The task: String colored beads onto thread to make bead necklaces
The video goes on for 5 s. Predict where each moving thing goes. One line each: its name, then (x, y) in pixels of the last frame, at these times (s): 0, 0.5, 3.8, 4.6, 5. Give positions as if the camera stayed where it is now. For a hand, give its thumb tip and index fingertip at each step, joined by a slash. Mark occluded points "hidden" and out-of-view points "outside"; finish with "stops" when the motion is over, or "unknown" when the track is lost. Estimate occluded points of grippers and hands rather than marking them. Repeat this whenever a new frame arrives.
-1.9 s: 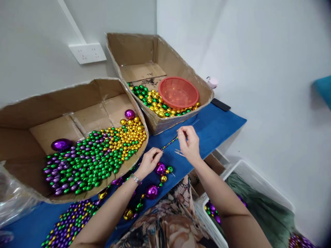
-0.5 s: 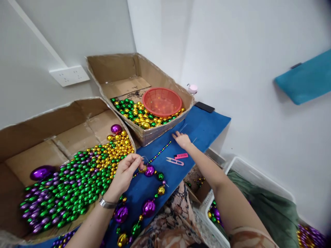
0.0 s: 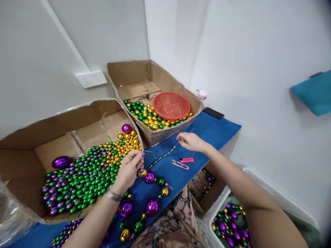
purple, green and gold bead necklace: (147, 193) (141, 203) (112, 234) (111, 231) (119, 213)
left hand: (144, 152)/(143, 156) (151, 158)/(149, 165) (118, 152)/(121, 157) (112, 156)/(117, 147) (107, 154)/(109, 136)
right hand: (180, 142)/(177, 140) (146, 155)/(139, 152) (29, 137)/(62, 131) (122, 164)/(134, 167) (141, 153)/(137, 150)

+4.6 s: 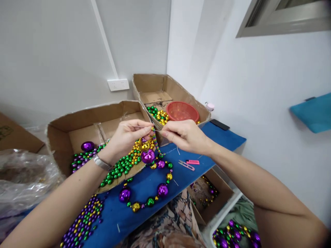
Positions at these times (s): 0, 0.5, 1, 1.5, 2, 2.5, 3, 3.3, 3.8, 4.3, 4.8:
purple, green and gold bead necklace: (150, 176) (151, 172) (147, 166) (143, 167) (130, 163) (130, 128) (142, 135) (146, 149) (154, 144) (153, 145) (147, 167)
left hand: (153, 131)/(154, 128) (156, 126)/(155, 117) (122, 109)/(118, 94) (89, 104)/(81, 87) (58, 72)/(40, 46) unknown
right hand: (162, 134)/(166, 140) (165, 137)/(161, 137) (166, 126)/(164, 128) (168, 80)/(167, 86) outside/(164, 5) unknown

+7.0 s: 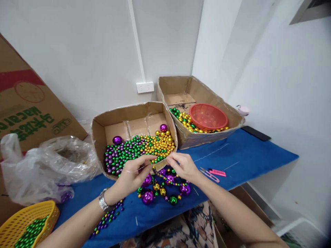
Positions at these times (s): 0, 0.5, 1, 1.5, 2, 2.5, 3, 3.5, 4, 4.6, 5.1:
purple, green and gold bead necklace: (162, 185) (158, 185) (161, 189) (160, 188) (158, 188) (160, 187) (160, 185) (162, 179) (165, 184) (167, 187) (163, 192)
left hand: (152, 166)/(157, 157) (158, 168)/(160, 161) (154, 169)/(162, 165) (146, 170)/(149, 169) (140, 167)/(142, 171) (142, 167)/(143, 173) (144, 159)/(147, 164) (145, 147)/(147, 150) (150, 158)/(151, 164) (164, 164)/(162, 169) (155, 151)/(152, 156)
right hand: (168, 159)/(168, 165) (166, 181)/(164, 175) (160, 178)/(154, 181) (162, 167)/(159, 171) (161, 164)/(160, 169) (170, 148)/(171, 154) (161, 161)/(160, 160) (165, 145)/(175, 145) (167, 157)/(175, 157) (166, 171)/(177, 168) (169, 171)/(174, 178)

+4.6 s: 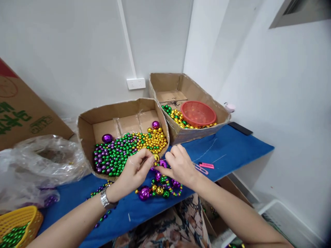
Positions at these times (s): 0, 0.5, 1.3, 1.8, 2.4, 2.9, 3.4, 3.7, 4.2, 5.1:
purple, green and gold bead necklace: (158, 181) (154, 186) (152, 187) (153, 189) (156, 192) (155, 191) (155, 191) (157, 192) (155, 192) (154, 192)
left hand: (155, 159)/(153, 164) (145, 146)/(142, 152) (146, 155)/(144, 160) (152, 158)/(148, 164) (156, 170)/(154, 176) (147, 168)/(145, 173) (150, 170)/(150, 166) (152, 167)/(152, 162) (153, 170)/(153, 155) (147, 172)/(153, 157)
right hand: (157, 166)/(168, 163) (161, 166)/(166, 173) (159, 161)/(158, 161) (158, 166)/(156, 161) (158, 168)/(155, 167) (161, 163)/(160, 167) (158, 164)/(156, 167) (155, 168)/(153, 171) (153, 171)/(150, 174) (149, 172)/(146, 175)

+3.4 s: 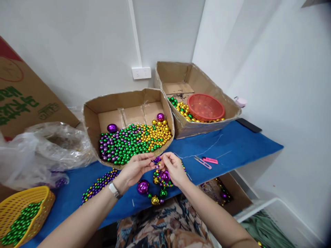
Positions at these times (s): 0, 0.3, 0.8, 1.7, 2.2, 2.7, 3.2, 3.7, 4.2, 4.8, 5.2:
left hand: (155, 160)/(155, 156) (157, 157)/(157, 153) (157, 160)/(158, 147) (152, 162)/(158, 148) (152, 159)/(147, 155) (147, 162)/(145, 163) (146, 162)/(146, 166) (153, 166)/(153, 165) (130, 162)/(133, 163) (139, 157)/(138, 167) (141, 161)/(140, 169)
right hand: (163, 155)/(161, 158) (160, 159)/(157, 162) (158, 162)/(155, 164) (153, 162)/(151, 166) (153, 157)/(155, 155) (150, 160)/(156, 153) (152, 160)/(154, 164) (152, 157)/(154, 163) (165, 155)/(167, 160) (172, 143)/(171, 150) (167, 151)/(168, 157)

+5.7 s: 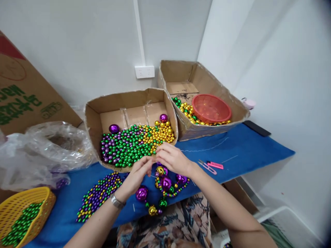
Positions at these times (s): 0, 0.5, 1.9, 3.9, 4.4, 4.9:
purple, green and gold bead necklace: (162, 186) (163, 185) (161, 189) (160, 187) (164, 184) (170, 181)
left hand: (153, 161)/(156, 163) (150, 160)/(153, 165) (149, 159)/(152, 164) (153, 158)/(155, 165) (167, 167)/(168, 159) (170, 170)/(172, 165)
right hand: (156, 159)/(155, 161) (164, 152)/(160, 150) (152, 171)/(157, 169) (158, 171)/(159, 173) (164, 145)/(165, 149) (186, 141)/(184, 144)

